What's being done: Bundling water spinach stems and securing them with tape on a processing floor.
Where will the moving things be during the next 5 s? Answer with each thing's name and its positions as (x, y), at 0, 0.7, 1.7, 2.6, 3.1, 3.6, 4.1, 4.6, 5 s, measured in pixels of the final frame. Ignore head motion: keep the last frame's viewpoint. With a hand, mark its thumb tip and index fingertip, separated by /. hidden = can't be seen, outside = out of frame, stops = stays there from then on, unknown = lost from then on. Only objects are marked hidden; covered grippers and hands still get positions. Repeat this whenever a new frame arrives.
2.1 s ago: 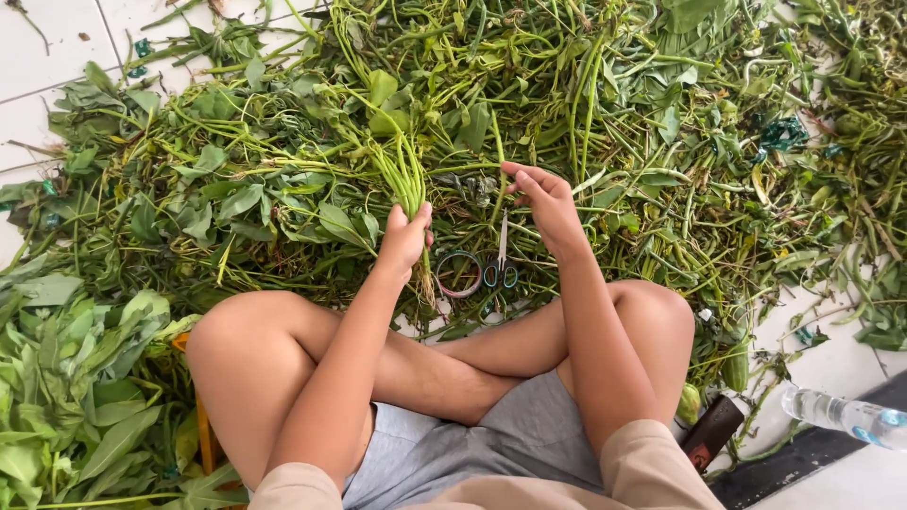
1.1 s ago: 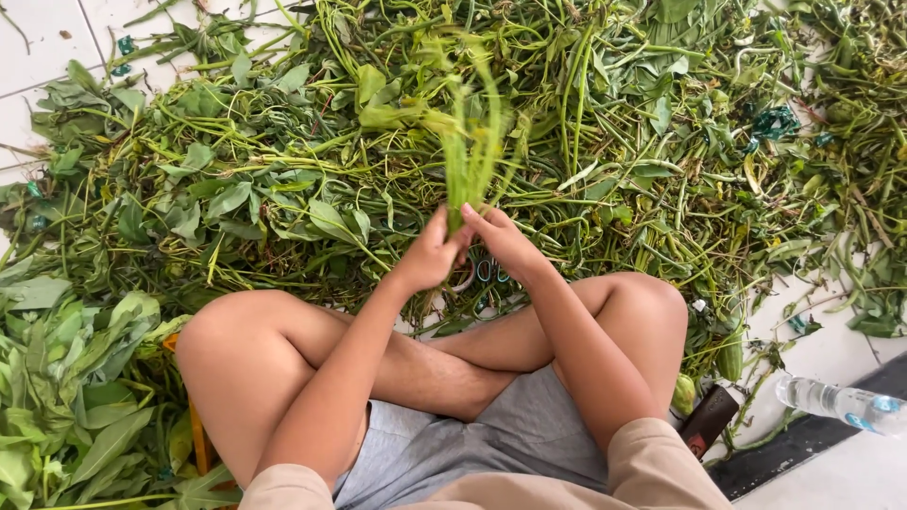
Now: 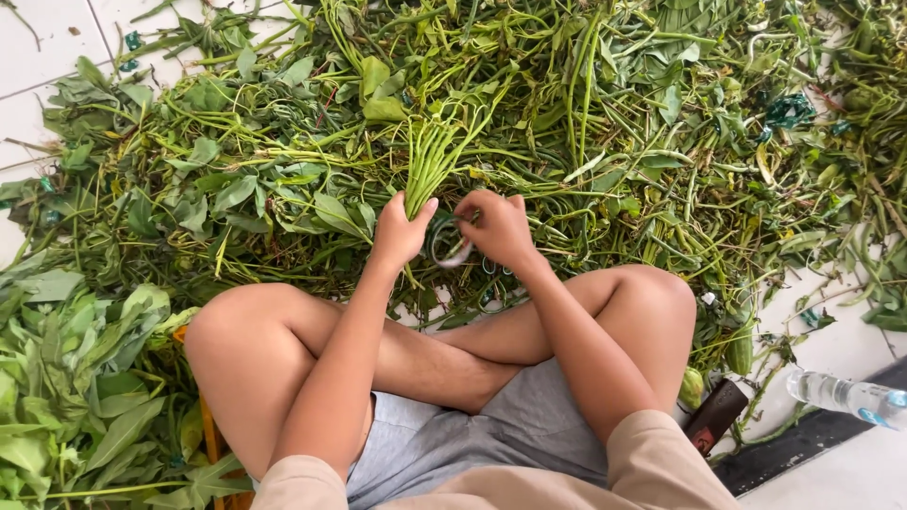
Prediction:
thick bundle of water spinach stems: (422, 181) (435, 177) (430, 178) (447, 173) (473, 190) (487, 185) (494, 181) stops
green tape roll: (452, 241) (466, 215) (451, 215) (461, 257) stops
left hand: (434, 201)/(421, 207) (446, 196)/(442, 207) (441, 197)/(439, 209) (451, 201)/(444, 197) (442, 240)/(456, 207) (446, 246)/(460, 205) (449, 244)/(463, 218) (447, 240)/(461, 215) (449, 241)/(459, 207)
right hand: (460, 228)/(459, 217) (479, 206)/(478, 196) (457, 214)/(456, 203) (457, 227)/(459, 232) (454, 235)/(460, 238) (453, 223)/(455, 225) (452, 220)/(459, 216) (449, 218)/(456, 214) (454, 222)/(458, 194)

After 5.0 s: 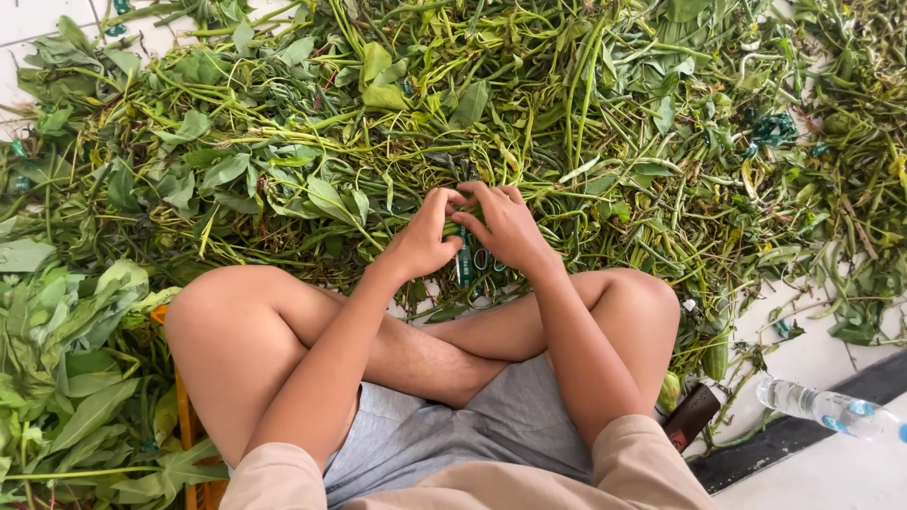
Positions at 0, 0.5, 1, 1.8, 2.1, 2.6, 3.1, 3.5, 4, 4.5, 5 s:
thick bundle of water spinach stems: (499, 176) (505, 172) (513, 169) (509, 184) (508, 180) (460, 193) (449, 166) (446, 179) (431, 171) (436, 163) (444, 162)
green tape roll: (463, 256) (465, 256) (452, 254) (429, 221) (419, 207) (453, 178) (462, 207) (456, 223) (453, 212) stops
small scissors: (486, 258) (486, 258) (486, 258) (486, 258) (486, 258) (486, 258) (486, 258) (486, 258) (488, 251) (496, 240) (530, 231)
left hand: (451, 235)/(461, 201) (445, 227)/(444, 217) (463, 224)/(456, 216) (464, 227)/(448, 224) (456, 217)/(437, 214) (443, 207)/(423, 205) (429, 189)/(428, 207) (454, 207)/(436, 212) (441, 193)/(427, 205) (445, 203)/(433, 199) (439, 192)/(436, 194)
right hand: (456, 216)/(462, 188) (443, 216)/(461, 211) (461, 193)/(468, 205) (446, 213)/(433, 202) (440, 204)/(442, 189) (468, 160)/(483, 159) (478, 190)/(473, 185) (463, 227)/(467, 217) (479, 254)/(511, 261) (493, 262)/(513, 266) (542, 240)/(544, 261)

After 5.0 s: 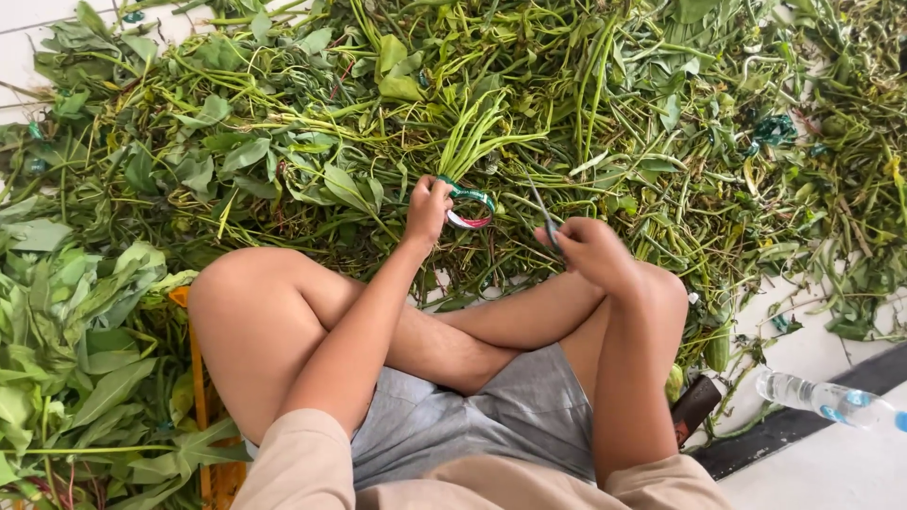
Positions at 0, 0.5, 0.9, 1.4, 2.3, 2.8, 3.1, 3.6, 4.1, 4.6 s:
thick bundle of water spinach stems: (458, 156) (454, 159) (457, 160) (465, 161) (465, 163) (465, 165) (462, 163) (456, 161) (491, 178) (179, 324)
small scissors: (548, 222) (477, 247) (468, 238) (468, 236) (465, 234) (464, 234) (468, 240) (506, 238) (488, 245) (488, 245)
left hand: (452, 185)/(449, 187) (445, 182)/(444, 187) (445, 182)/(446, 187) (450, 182)/(451, 189) (451, 185)/(450, 191) (450, 184)/(450, 191) (459, 187)/(449, 191) (442, 187)/(425, 192) (461, 229)/(445, 211) (246, 316)/(214, 271)
right hand: (556, 234)/(557, 255) (484, 239)/(467, 274) (477, 230)/(458, 264) (478, 225)/(456, 256) (475, 222)/(453, 251) (471, 224)/(454, 253) (472, 231)/(462, 264) (502, 257)/(512, 263) (488, 210)/(470, 206) (391, 267)/(365, 241)

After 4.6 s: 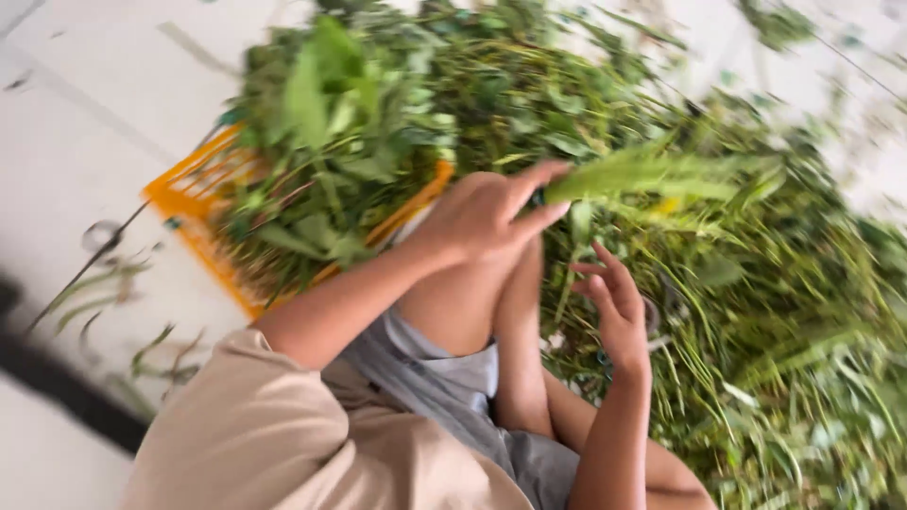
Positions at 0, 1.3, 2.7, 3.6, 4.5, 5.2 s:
thick bundle of water spinach stems: (616, 176) (349, 135) (351, 109) stops
thin bunch of long water spinach stems: hidden hidden hidden (848, 373) (749, 251) (734, 247)
left hand: (557, 207)/(563, 169) (310, 192)/(326, 187) (696, 281)/(683, 274) (693, 309)/(682, 307) (694, 287)/(696, 300) (676, 267)/(677, 283)
right hand: (594, 279)/(595, 248) (629, 272)/(616, 261) (713, 306)/(704, 285) (749, 383)/(769, 395) (677, 307)/(667, 304) (731, 339)/(736, 341)

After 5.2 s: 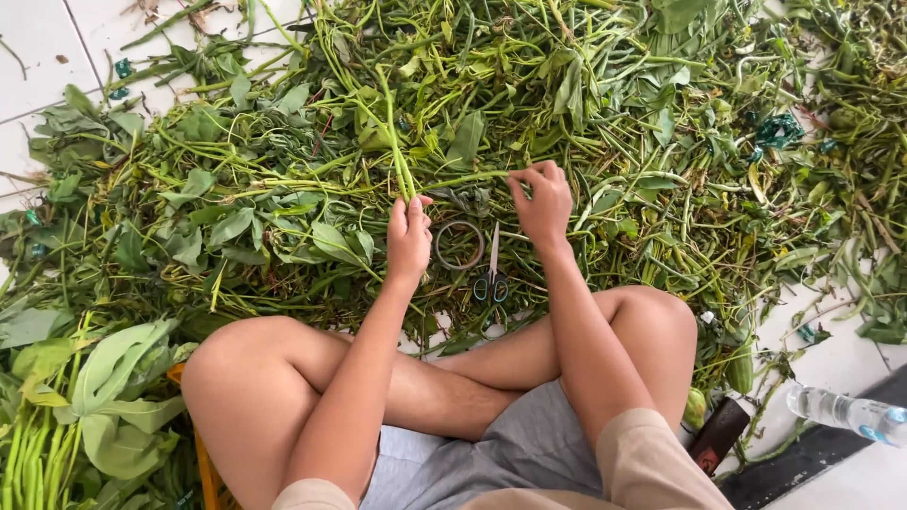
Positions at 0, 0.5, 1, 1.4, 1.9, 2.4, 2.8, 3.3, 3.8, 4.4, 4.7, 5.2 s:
thin bunch of long water spinach stems: (401, 167) (394, 164) (423, 169) (416, 165) (386, 173) (421, 177) (431, 176) (432, 175) (436, 180) (338, 171) (370, 166) (368, 164)
left hand: (413, 200)/(431, 204) (408, 196)/(425, 208) (450, 204)/(448, 204) (432, 193)/(442, 208) (399, 183)/(416, 188) (427, 199)/(443, 208) (438, 202)/(453, 212) (442, 195)/(454, 211) (451, 206)/(455, 221) (373, 179)/(383, 185) (397, 178)/(407, 186) (401, 179)/(412, 188)
right hand: (510, 180)/(512, 178) (533, 173)/(534, 176) (444, 226)/(443, 232) (439, 237)/(448, 234) (520, 199)/(527, 190) (534, 173)/(545, 161) (553, 164)/(563, 154) (451, 234)/(455, 220) (445, 260)/(453, 252) (438, 263)/(439, 259) (451, 210)/(451, 203) (446, 144)/(443, 137)

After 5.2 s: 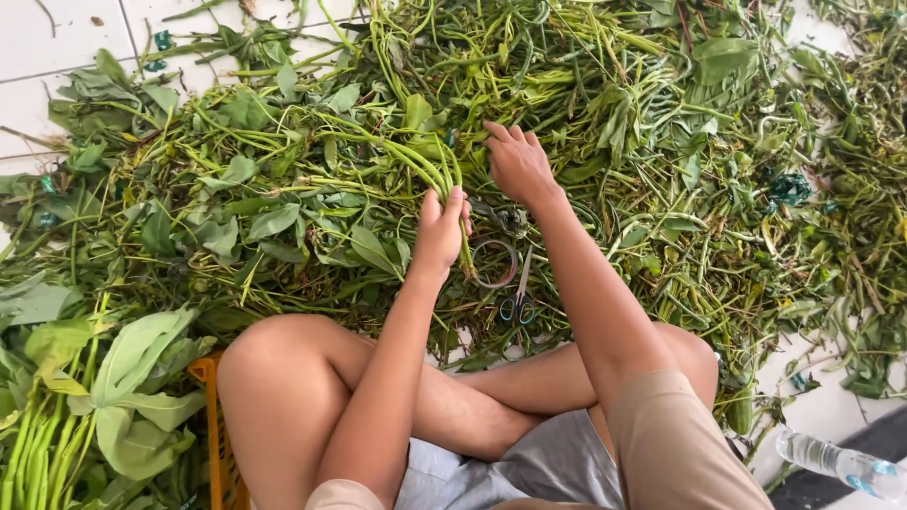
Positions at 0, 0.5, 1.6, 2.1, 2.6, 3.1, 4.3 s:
thin bunch of long water spinach stems: (425, 167) (433, 164) (437, 164) (436, 174) (474, 199) (481, 195) (499, 200)
left hand: (457, 188)/(465, 198) (460, 187)/(467, 196) (459, 183)/(465, 192) (459, 193)/(466, 202) (493, 223)/(472, 222) (496, 222)/(494, 215) (513, 230)/(509, 230)
right hand: (493, 156)/(489, 148) (546, 139)/(532, 124) (607, 167)/(606, 151) (496, 272)/(512, 282) (500, 244)/(498, 262) (526, 231)/(523, 249) (517, 233)/(513, 234)

